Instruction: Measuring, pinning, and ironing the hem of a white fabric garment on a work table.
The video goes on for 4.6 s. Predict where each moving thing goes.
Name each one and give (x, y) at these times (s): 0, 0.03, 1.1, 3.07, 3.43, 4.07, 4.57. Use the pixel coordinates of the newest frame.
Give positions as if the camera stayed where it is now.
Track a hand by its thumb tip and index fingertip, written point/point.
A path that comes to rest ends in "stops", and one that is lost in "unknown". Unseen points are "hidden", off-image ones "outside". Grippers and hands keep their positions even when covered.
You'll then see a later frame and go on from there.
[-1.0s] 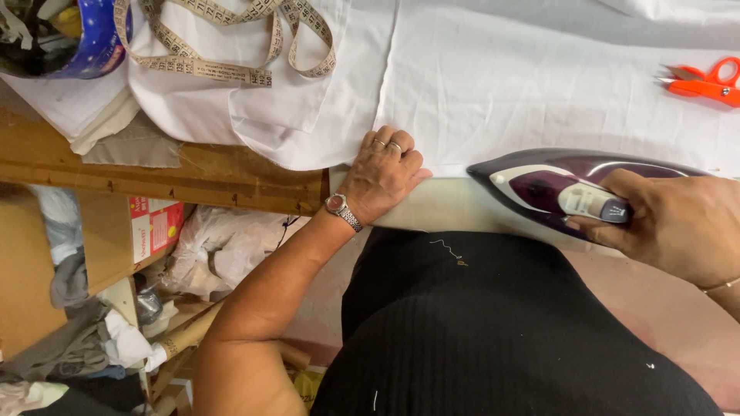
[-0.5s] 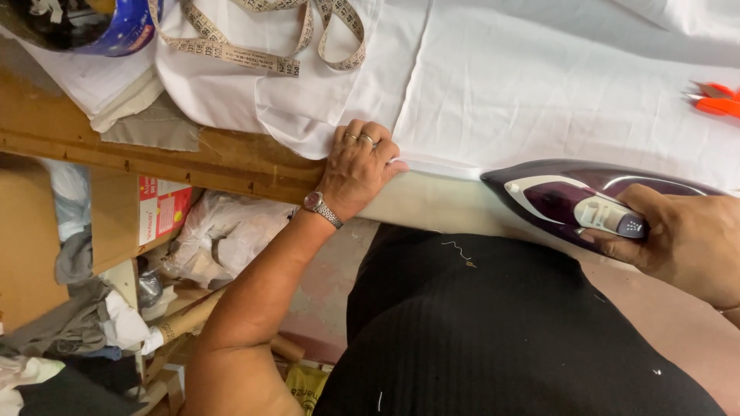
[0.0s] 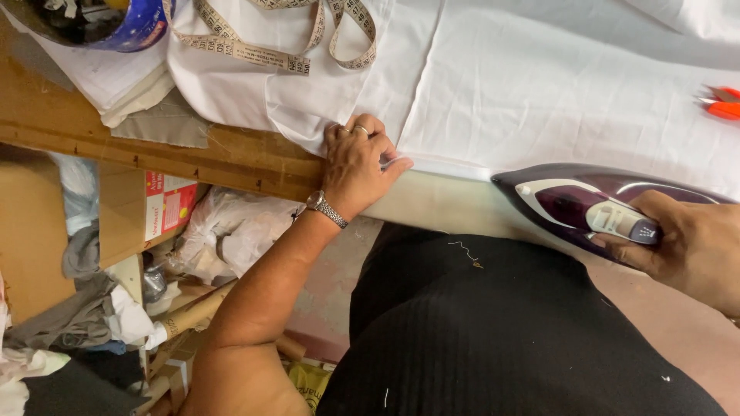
purple and white steam iron: (610, 215) (606, 214) (541, 188) hidden hidden hidden hidden
beige measuring tape: (280, 42) (280, 42) (280, 42) (280, 42) (280, 42) outside (438, 81)
left hand: (411, 164)/(387, 163) (411, 164)/(387, 162) (401, 158)/(383, 159) (496, 162)/(462, 162) (487, 190)/(490, 177) (280, 57)/(294, 54) (613, 294)/(613, 300)
right hand: (603, 241)/(638, 228) (598, 239)/(632, 225) (516, 212)/(560, 198) unknown

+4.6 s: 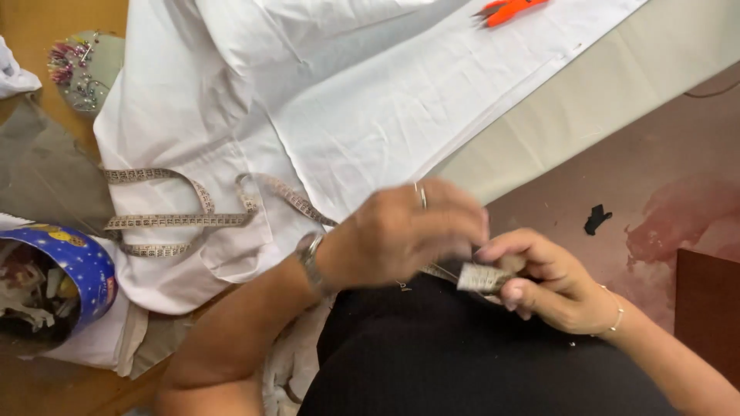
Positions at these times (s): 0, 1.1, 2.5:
beige measuring tape: (249, 210) (245, 192) (243, 238)
left hand: (467, 238)/(474, 240) (446, 149)/(451, 145) (487, 164)/(481, 148)
right hand: (504, 280)/(487, 261) (476, 157)/(471, 149) (438, 102)/(431, 82)

